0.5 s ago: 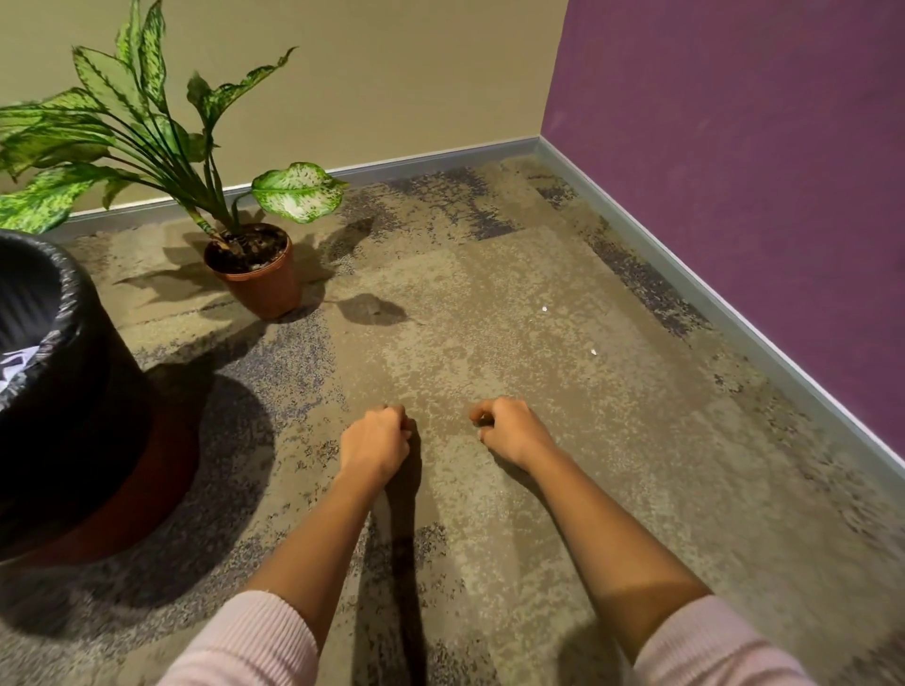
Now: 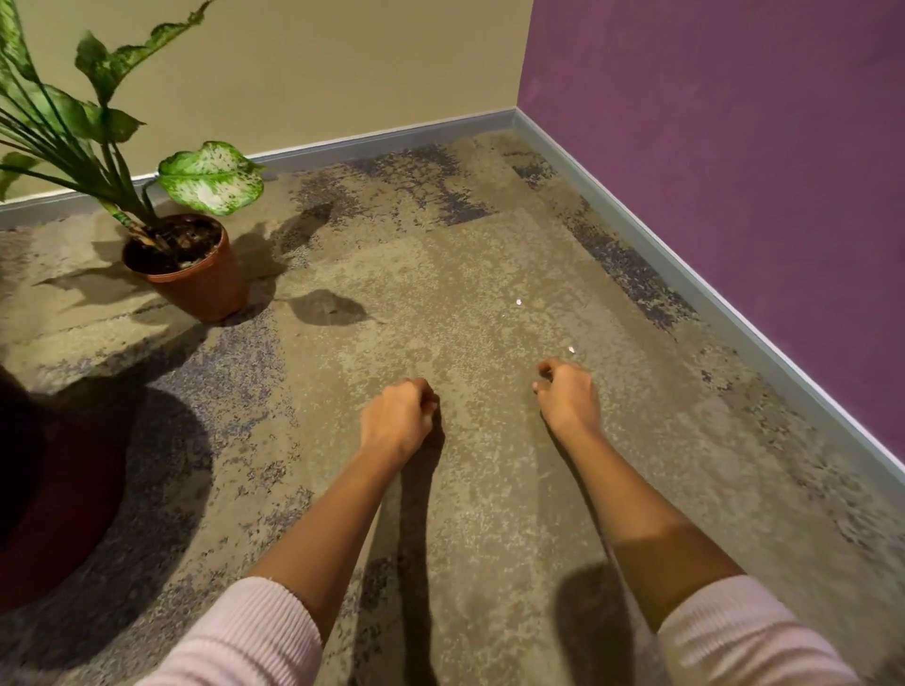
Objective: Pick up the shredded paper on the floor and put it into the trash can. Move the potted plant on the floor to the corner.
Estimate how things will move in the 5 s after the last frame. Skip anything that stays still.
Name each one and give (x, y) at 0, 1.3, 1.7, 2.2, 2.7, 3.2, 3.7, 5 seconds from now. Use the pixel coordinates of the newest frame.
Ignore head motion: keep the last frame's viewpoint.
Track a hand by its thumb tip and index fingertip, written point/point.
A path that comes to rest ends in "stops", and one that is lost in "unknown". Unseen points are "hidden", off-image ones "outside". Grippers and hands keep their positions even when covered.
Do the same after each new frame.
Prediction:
small white paper scrap: (518, 301) (515, 295) (517, 305) (518, 335) (442, 364) (155, 311) hidden hidden
small white paper scrap: (571, 349) (498, 315) hidden hidden hidden hidden hidden hidden
left hand: (429, 399)/(428, 396) (499, 314)/(495, 305) (496, 307)/(494, 309) (479, 337)/(479, 330) (334, 358)/(335, 349) (132, 285)/(131, 274) outside (190, 303)/(187, 290)
right hand: (540, 383)/(539, 370) (522, 306)/(515, 291) (527, 309)/(522, 307) (524, 342)/(521, 337) (446, 360)/(441, 367) (205, 307)/(191, 313) outside (214, 310)/(211, 301)

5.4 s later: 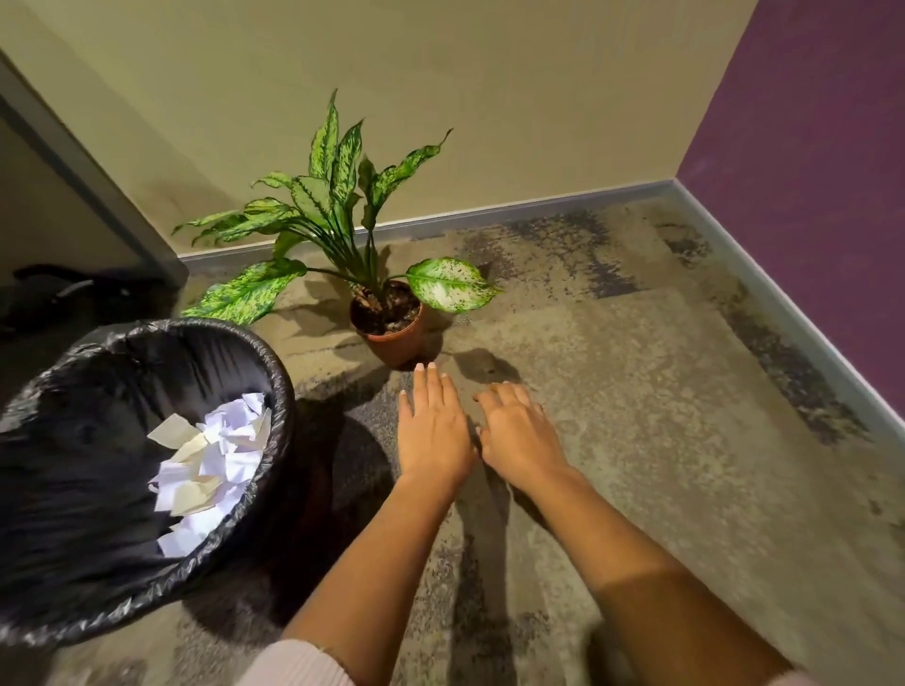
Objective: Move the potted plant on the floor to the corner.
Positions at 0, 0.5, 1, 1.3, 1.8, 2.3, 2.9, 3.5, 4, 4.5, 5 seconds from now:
potted plant with variegated leaves: (379, 297) (379, 297) (379, 297) (379, 297) (379, 297) (380, 303) (390, 313) (481, 289) (606, 222) (648, 236) (653, 242)
left hand: (471, 422)/(440, 367) (475, 420)/(420, 343) (446, 362)/(397, 306) (388, 341)/(354, 308) (390, 328)/(366, 337) (351, 313)/(370, 315) (365, 338)/(366, 323) (447, 296)/(451, 294) (568, 222)/(574, 214) (614, 233)/(621, 223) (626, 238)/(635, 226)
right hand: (482, 425)/(479, 388) (502, 381)/(499, 336) (509, 318)/(506, 286) (500, 291)/(491, 273) (492, 261)/(479, 250) (418, 262)/(422, 294) (432, 292)/(429, 300) (531, 273)/(529, 277) (664, 219)/(665, 205) (707, 223)/(697, 226) (696, 232)/(692, 232)

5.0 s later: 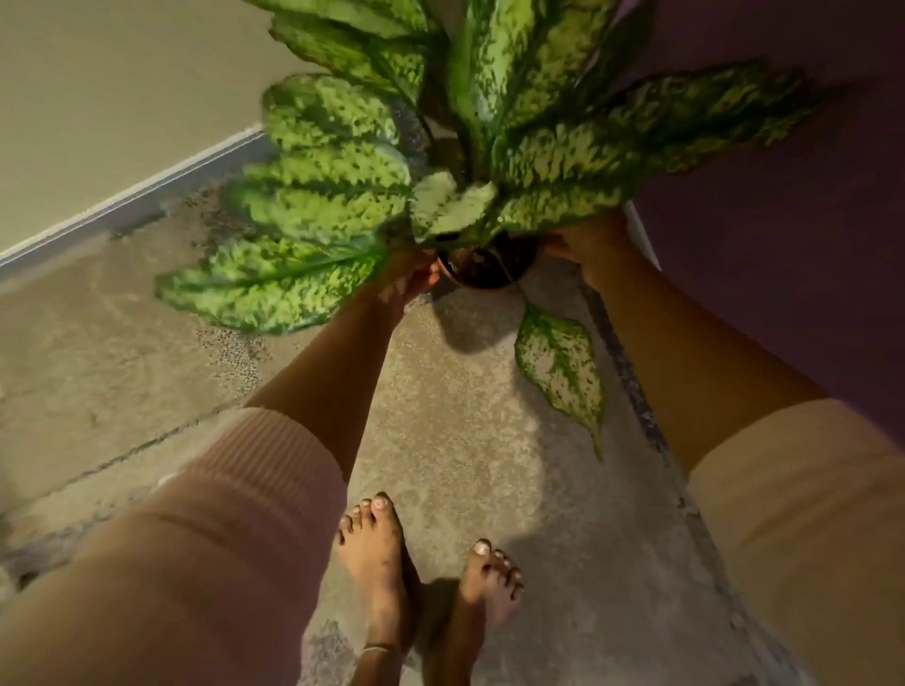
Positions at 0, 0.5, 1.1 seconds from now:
potted plant with variegated leaves: (481, 238) (460, 258) (463, 266)
left hand: (432, 263)/(438, 257) (414, 292)/(418, 289) (410, 311)/(414, 296)
right hand: (542, 225)/(539, 210) (524, 246)/(519, 239) (526, 281)/(524, 271)

